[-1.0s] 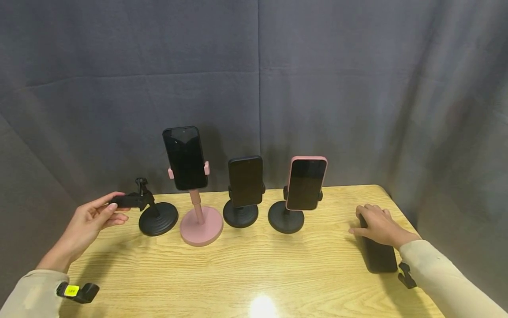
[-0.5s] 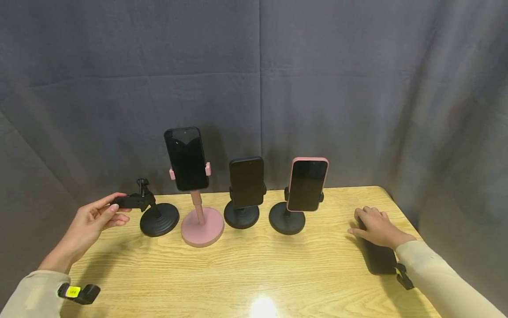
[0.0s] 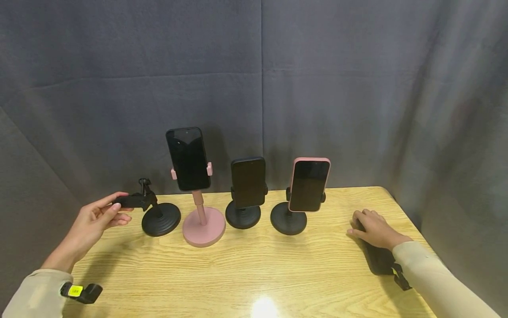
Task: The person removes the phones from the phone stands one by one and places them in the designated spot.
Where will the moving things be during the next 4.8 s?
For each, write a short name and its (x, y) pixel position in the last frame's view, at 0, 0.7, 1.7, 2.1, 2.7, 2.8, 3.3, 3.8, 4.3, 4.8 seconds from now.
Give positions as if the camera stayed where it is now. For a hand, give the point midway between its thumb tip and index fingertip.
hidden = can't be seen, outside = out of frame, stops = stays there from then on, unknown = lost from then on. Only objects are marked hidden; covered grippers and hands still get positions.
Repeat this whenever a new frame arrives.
left hand: (135, 197) (134, 197) (135, 200) (135, 207) (140, 212) (142, 214) (150, 221) (162, 225) (172, 228) (177, 223)
right hand: (346, 225) (345, 225) (344, 222) (344, 223) (343, 220) (342, 220) (336, 224) (327, 229) (315, 236) (300, 242)

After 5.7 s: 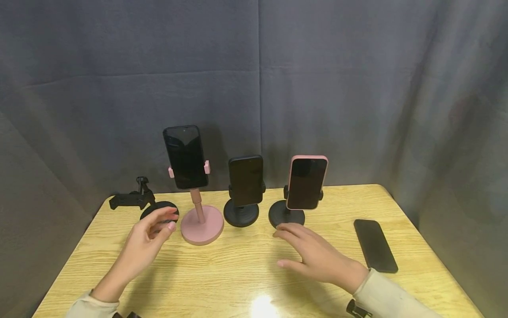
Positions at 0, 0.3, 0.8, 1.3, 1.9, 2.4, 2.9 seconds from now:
left hand: (182, 212) (184, 209) (185, 207) (181, 202) (176, 197) (173, 191) (173, 179)

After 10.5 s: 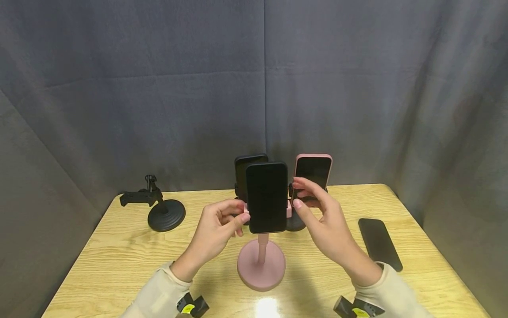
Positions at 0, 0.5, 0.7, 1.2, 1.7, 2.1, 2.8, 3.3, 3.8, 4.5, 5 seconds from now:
right hand: (292, 189) (290, 177) (282, 174) (250, 176) (232, 169) (231, 167) (236, 181) (241, 175) stops

